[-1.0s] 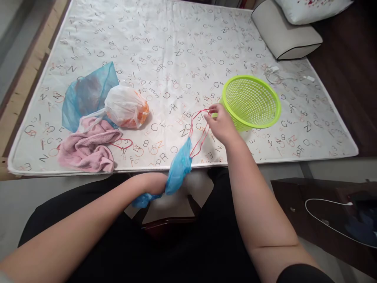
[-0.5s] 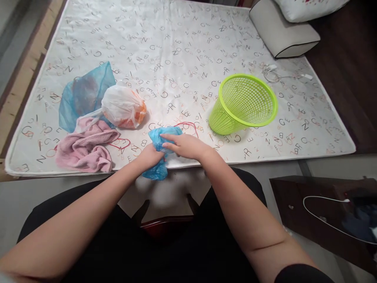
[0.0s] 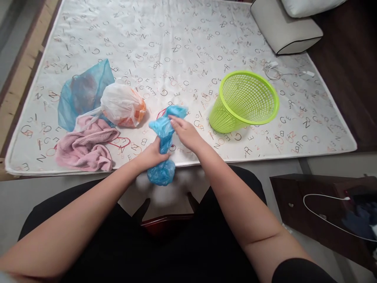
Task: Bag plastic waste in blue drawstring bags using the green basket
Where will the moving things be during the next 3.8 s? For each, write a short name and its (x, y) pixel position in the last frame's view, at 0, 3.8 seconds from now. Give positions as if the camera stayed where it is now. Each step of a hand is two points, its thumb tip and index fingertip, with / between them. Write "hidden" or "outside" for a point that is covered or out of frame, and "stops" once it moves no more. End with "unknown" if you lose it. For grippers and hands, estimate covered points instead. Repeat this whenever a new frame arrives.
crumpled blue drawstring bag: (164, 141) (183, 115)
translucent blue drawstring bag: (85, 93) (120, 125)
right hand: (170, 118)/(166, 116) (162, 128)/(161, 129)

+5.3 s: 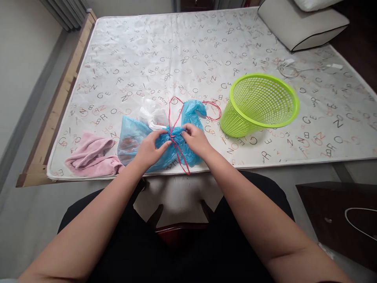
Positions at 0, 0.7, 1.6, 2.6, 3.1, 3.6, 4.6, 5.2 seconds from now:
translucent blue drawstring bag: (147, 145) (148, 146) (146, 147) (145, 147) (145, 148) (145, 148) (149, 149) (153, 154)
left hand: (168, 141)/(167, 133) (163, 138)/(164, 138) (170, 141)/(171, 142) (175, 152)/(172, 155) (175, 151)/(177, 152) (176, 156)/(178, 158) (174, 153)/(168, 159) (138, 122)/(147, 129)
right hand: (182, 132)/(180, 133) (183, 132)/(181, 134) (174, 141)/(172, 140) (192, 133)/(186, 129) (182, 138)/(180, 141) (190, 138)/(179, 134) (218, 113)/(221, 112) (206, 117)/(204, 111)

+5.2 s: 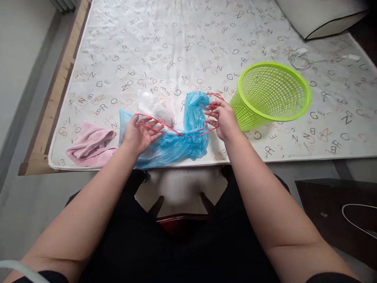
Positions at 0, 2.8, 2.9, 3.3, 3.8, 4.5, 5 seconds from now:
translucent blue drawstring bag: (154, 145) (174, 155) (174, 155) (160, 138) (144, 120) (152, 105) (153, 108)
right hand: (211, 108)/(209, 102) (198, 110)/(188, 117) (199, 109)/(189, 115) (192, 113)/(190, 115) (173, 137)/(165, 115) (181, 130)/(173, 109) (185, 128)/(177, 120)

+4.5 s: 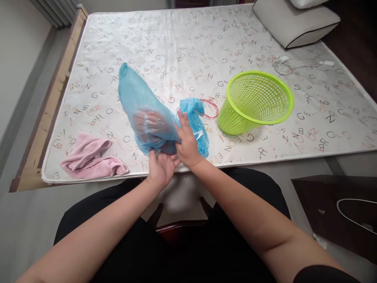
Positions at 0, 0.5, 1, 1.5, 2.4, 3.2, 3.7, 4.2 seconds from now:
translucent blue drawstring bag: (147, 115) (148, 118) (139, 137) (154, 113) (154, 124) (177, 147) (183, 126) (183, 118)
loose white bag with orange print: hidden hidden hidden hidden hidden (142, 126) (108, 152) (113, 157)
left hand: (152, 144)/(173, 138) (167, 143)/(179, 138) (160, 134)/(177, 136) (159, 133)/(163, 129) (162, 135)/(170, 136) (174, 154)/(176, 151) (151, 126)/(155, 127) (137, 135)/(122, 122)
right hand: (176, 137)/(167, 118) (180, 135)/(171, 128) (168, 142)/(164, 145) (169, 134)/(171, 127) (164, 147)/(166, 150) (166, 144)/(168, 141) (191, 119)/(187, 113) (192, 126)/(202, 112)

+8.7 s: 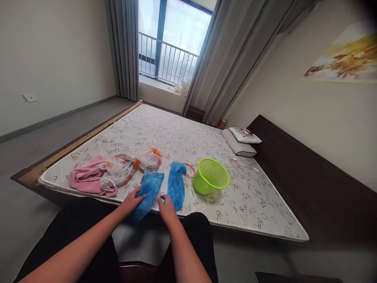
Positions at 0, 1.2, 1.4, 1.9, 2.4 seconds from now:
translucent blue drawstring bag: (148, 193) (153, 208) (158, 209) (154, 216) (149, 204)
left hand: (147, 194)/(147, 188) (143, 199)/(144, 193) (142, 199)/(144, 195) (147, 192)/(148, 193) (135, 185)/(140, 187)
right hand: (158, 199)/(156, 200) (179, 195)/(179, 195) (187, 196)/(187, 195) (173, 209)/(175, 202) (175, 204)/(176, 205)

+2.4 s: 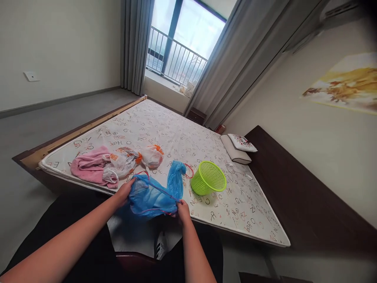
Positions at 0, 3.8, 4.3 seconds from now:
translucent blue drawstring bag: (151, 198) (213, 179) (184, 184)
green plastic basket: (209, 178) (209, 178) (178, 183)
left hand: (140, 179)/(143, 181) (205, 182)/(206, 177) (188, 185)/(191, 177)
right hand: (175, 201)/(176, 202) (220, 190)/(220, 190) (196, 193)/(193, 191)

